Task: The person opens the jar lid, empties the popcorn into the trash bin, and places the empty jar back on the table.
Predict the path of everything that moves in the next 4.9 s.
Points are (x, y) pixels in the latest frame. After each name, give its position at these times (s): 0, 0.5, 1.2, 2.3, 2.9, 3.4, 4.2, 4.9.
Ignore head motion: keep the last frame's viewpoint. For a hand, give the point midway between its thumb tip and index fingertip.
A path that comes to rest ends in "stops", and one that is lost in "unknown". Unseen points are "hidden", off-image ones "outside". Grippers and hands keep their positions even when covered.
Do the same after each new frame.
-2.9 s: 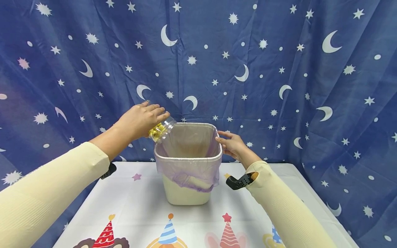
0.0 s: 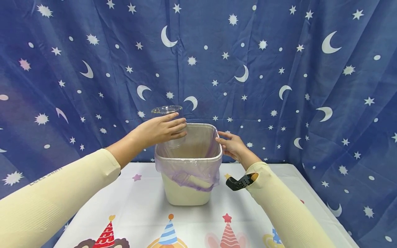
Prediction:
clear plastic jar: (169, 125) (171, 129) (164, 128) (142, 140) (138, 158) (142, 184) (163, 214) (183, 227)
left hand: (175, 132) (178, 137) (163, 127) (137, 135) (134, 155) (138, 183) (159, 214) (179, 227)

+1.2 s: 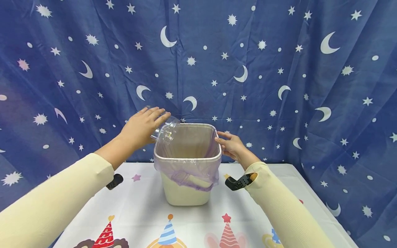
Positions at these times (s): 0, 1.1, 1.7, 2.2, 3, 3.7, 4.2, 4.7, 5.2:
clear plastic jar: (163, 128) (141, 140) (137, 158) (142, 185) (162, 215) (183, 227) (194, 229) (202, 227) (203, 228)
left hand: (162, 127) (137, 135) (133, 155) (137, 184) (158, 214) (179, 227) (190, 229) (197, 226) (198, 226)

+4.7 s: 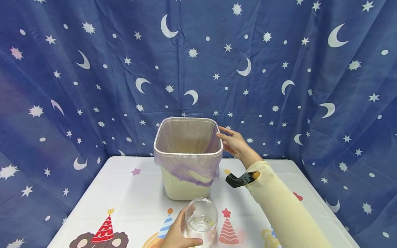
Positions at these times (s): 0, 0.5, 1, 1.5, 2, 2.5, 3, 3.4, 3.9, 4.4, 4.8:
clear plastic jar: (202, 223) (203, 224) (204, 223) (204, 223) (204, 222) (203, 222) (203, 223) (204, 223) (207, 221) (209, 220) (215, 217)
left hand: (197, 221) (198, 222) (198, 222) (198, 223) (198, 222) (198, 222) (198, 221) (198, 221) (201, 220) (204, 220) (209, 217)
right hand: (217, 130) (217, 130) (218, 130) (237, 138) (242, 163) (235, 187) (226, 201) (218, 207) (215, 213) (215, 215) (222, 211)

